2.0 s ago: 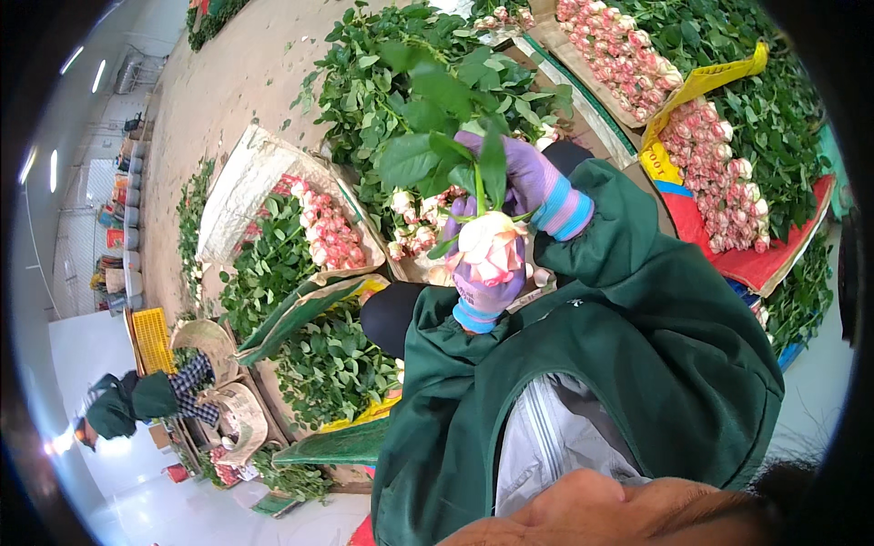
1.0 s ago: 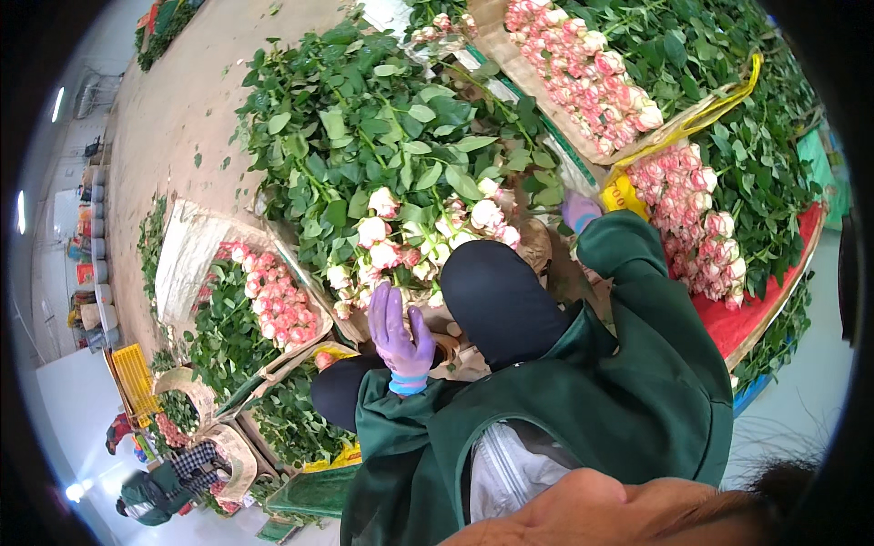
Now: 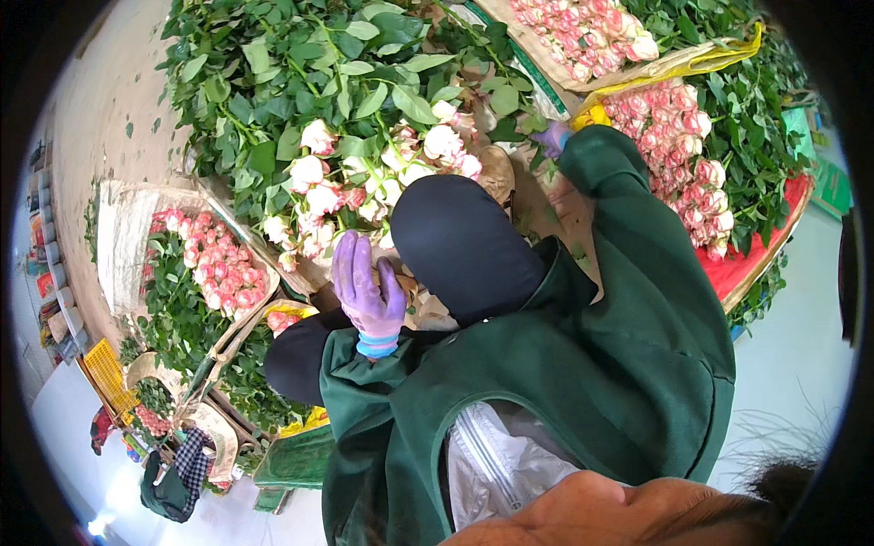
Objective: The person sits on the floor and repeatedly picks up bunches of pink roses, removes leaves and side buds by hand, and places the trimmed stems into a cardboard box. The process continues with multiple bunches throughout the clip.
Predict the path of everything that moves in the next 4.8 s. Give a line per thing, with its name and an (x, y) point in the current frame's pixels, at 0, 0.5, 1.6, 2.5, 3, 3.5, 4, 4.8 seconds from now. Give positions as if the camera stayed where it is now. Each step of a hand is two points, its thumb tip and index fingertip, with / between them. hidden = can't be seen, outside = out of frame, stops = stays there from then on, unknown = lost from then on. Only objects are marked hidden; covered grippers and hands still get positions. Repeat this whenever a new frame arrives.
pink and cream rose with leafy stem: (508, 102) (470, 42) (183, 259) hidden hidden hidden hidden hidden
pale pink rose with leafy stem: hidden hidden hidden (391, 37) (379, 55) (413, 104) (411, 76) outside
left hand: (376, 261)/(363, 237) (415, 186)/(430, 150) (193, 244)/(199, 249) (241, 246)/(210, 230) (283, 245)/(234, 235) (351, 305)/(310, 295) (389, 318)/(398, 326) (224, 256)/(180, 256)
right hand: (528, 136)/(534, 128) (487, 55)/(441, 46) (303, 90)/(304, 73) (333, 55)/(357, 44) (288, 154)/(255, 131) (362, 185)/(325, 187) (362, 228)/(314, 200) outside

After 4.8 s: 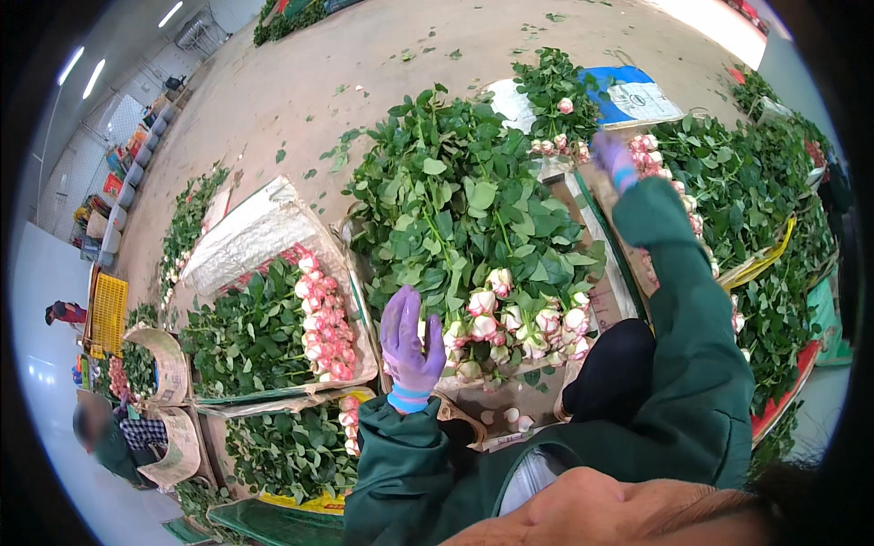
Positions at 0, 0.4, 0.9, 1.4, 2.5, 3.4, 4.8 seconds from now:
long-stemmed pink rose: hidden (480, 237) (436, 219) (448, 241) (481, 266) (584, 342) (595, 291)
left hand: (429, 318)/(414, 292) (387, 314)/(363, 293) (380, 312)/(359, 291) (379, 314)/(357, 293) (426, 354)/(415, 343) (581, 407)/(596, 396) (505, 354)/(519, 334)
right hand: (595, 131)/(595, 132) (469, 239)/(480, 236) (434, 217)/(441, 224) (474, 273)/(465, 257) (515, 322)/(495, 319) (579, 328)/(554, 311) (603, 322)/(603, 312)

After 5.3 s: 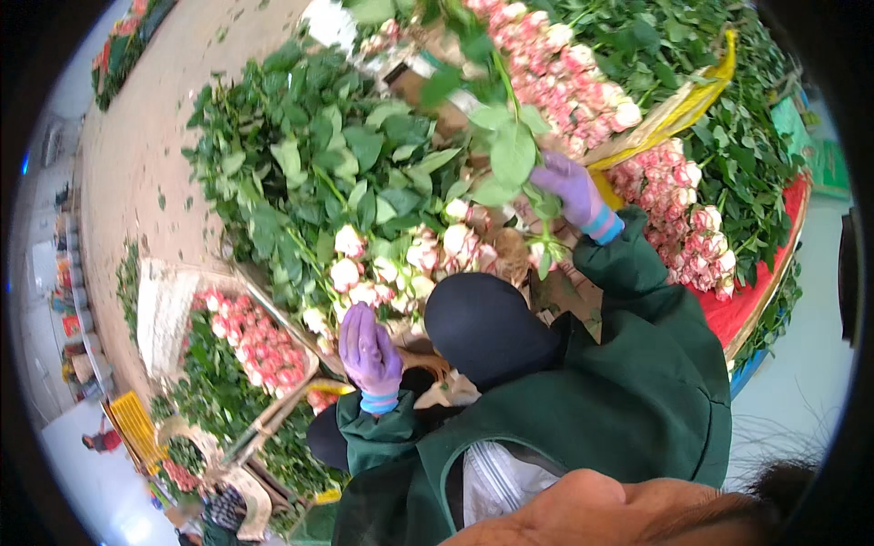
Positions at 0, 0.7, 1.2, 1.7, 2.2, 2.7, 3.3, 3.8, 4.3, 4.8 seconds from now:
long-stemmed pink rose: (508, 116) outside outside hidden hidden hidden hidden hidden hidden hidden
long-stemmed pink and white rose: hidden hidden hidden (308, 199) (241, 194) (301, 214) (337, 357) (394, 351) (433, 106) (491, 148)
left hand: (374, 323)/(368, 305) (294, 312)/(281, 291) (290, 303)/(271, 286) (239, 325)/(210, 324) (227, 350)/(199, 355) (253, 355)/(222, 361) (391, 422)/(340, 414) (474, 413)/(484, 416) (337, 339)/(312, 325) (290, 335)/(279, 328)
right hand: (535, 166)/(523, 152) outside outside (303, 230)/(320, 209) (245, 190)/(246, 195) (370, 309)/(370, 294) (325, 316)/(301, 309) (404, 337)/(341, 329) (447, 139)/(430, 127) (515, 179)/(510, 174)

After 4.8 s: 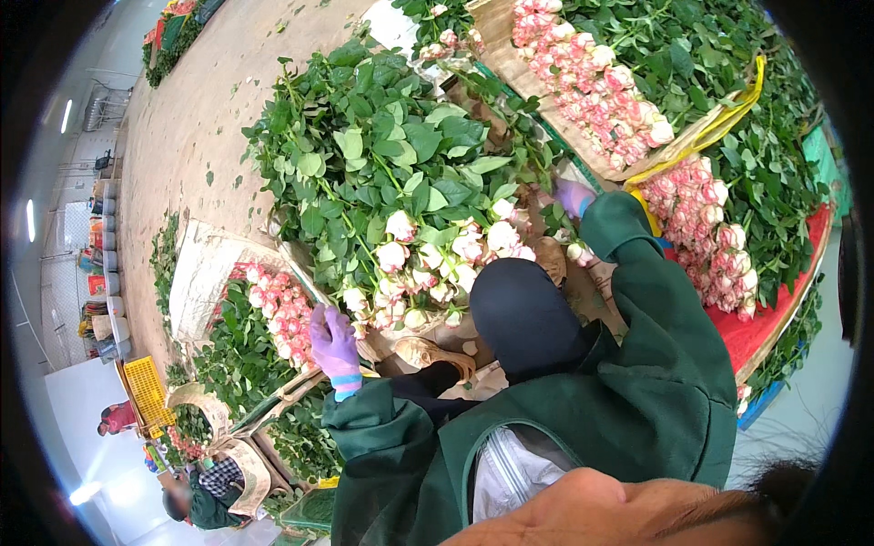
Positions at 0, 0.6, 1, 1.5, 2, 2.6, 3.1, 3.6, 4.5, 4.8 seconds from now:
long-stemmed pink and white rose: (533, 161) (540, 184) (549, 182) (542, 136) outside outside hidden hidden hidden hidden
cream-pink rose with leafy stem: hidden hidden hidden hidden hidden hidden (413, 165) (374, 161) (382, 298) (379, 329)
left hand: (330, 313)/(321, 306) (347, 312)/(338, 306) (349, 315)/(339, 306) (349, 314)/(339, 306) (313, 301)/(305, 293) (327, 289)/(314, 279) (320, 274)/(309, 263) (308, 295)/(296, 279) (436, 367)/(426, 356) (433, 371)/(424, 362)
right hand: (554, 192)/(550, 187) (556, 204)/(562, 206) (566, 212)/(558, 201) (562, 184)/(559, 171) outside outside (391, 178)/(412, 166) (369, 173)/(377, 171) (391, 271)/(366, 263) (400, 311)/(383, 314)

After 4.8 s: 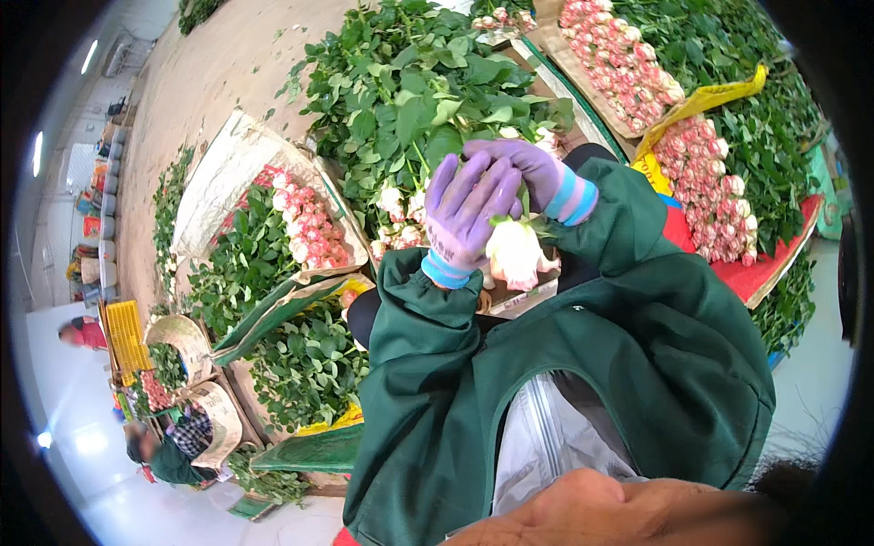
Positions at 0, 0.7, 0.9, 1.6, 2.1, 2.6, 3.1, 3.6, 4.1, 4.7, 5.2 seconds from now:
cream-pink rose with leafy stem: (464, 150) (462, 175) (460, 175) (430, 173) (442, 165) (503, 159) outside (652, 23) hidden hidden hidden
long-stemmed pink rosebud: hidden hidden hidden hidden hidden hidden hidden hidden hidden (411, 87) (424, 129)
left hand: (510, 196)/(512, 170) (491, 212)/(489, 180) (494, 226)/(490, 197) (468, 200)/(450, 161) (509, 204)/(523, 163) (531, 226)/(548, 198) (408, 162)/(403, 134) (398, 163)/(389, 137) (369, 159)/(348, 136) (336, 170)/(307, 155) (342, 175)/(316, 160)
right hand: (483, 143)/(463, 148) (539, 260)/(507, 250) (530, 260)/(496, 250) (549, 254)/(538, 236) (552, 227)/(543, 197) (518, 161)/(512, 175) outside (638, 9)/(638, 18) (485, 60)/(484, 55) (415, 100)/(420, 74) (472, 185)/(467, 175)

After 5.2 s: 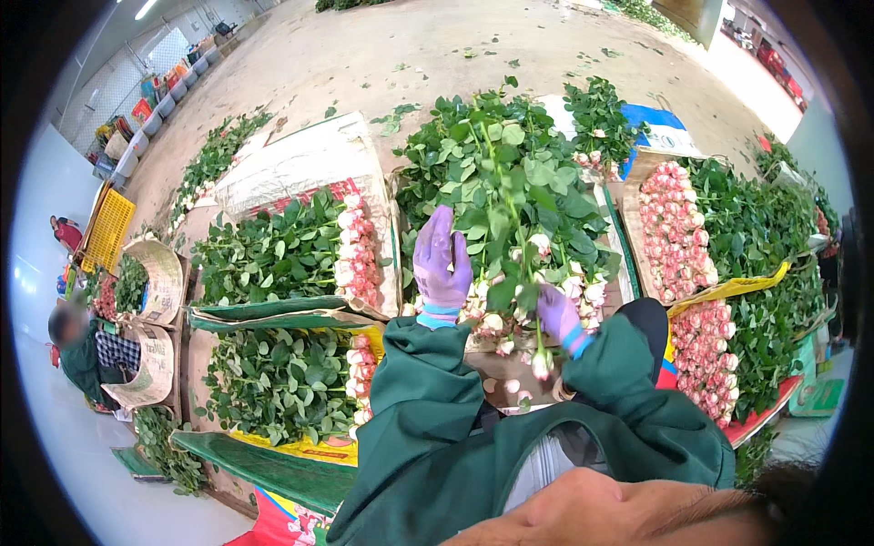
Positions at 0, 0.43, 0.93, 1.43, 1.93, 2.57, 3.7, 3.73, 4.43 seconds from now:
long-stemmed pink rosebud: (516, 232) (533, 238) (603, 273) (618, 268) (635, 242) (605, 302) (633, 245) (644, 227) (471, 156)
left hand: (455, 236)/(448, 211) (489, 290)/(499, 270) (602, 327)/(614, 303) (645, 334)/(673, 313) (590, 269)/(608, 242) (543, 291)/(557, 270) (562, 289)/(563, 263) (568, 284)/(565, 256) (535, 258)/(534, 250)
right hand: (533, 297)/(531, 287) (544, 313)/(538, 297) (595, 306)/(584, 281) (601, 293)/(594, 277) (633, 286)/(630, 278) (610, 343)/(610, 335) (638, 302)/(637, 296) (642, 277)/(641, 272) (527, 238)/(522, 198)

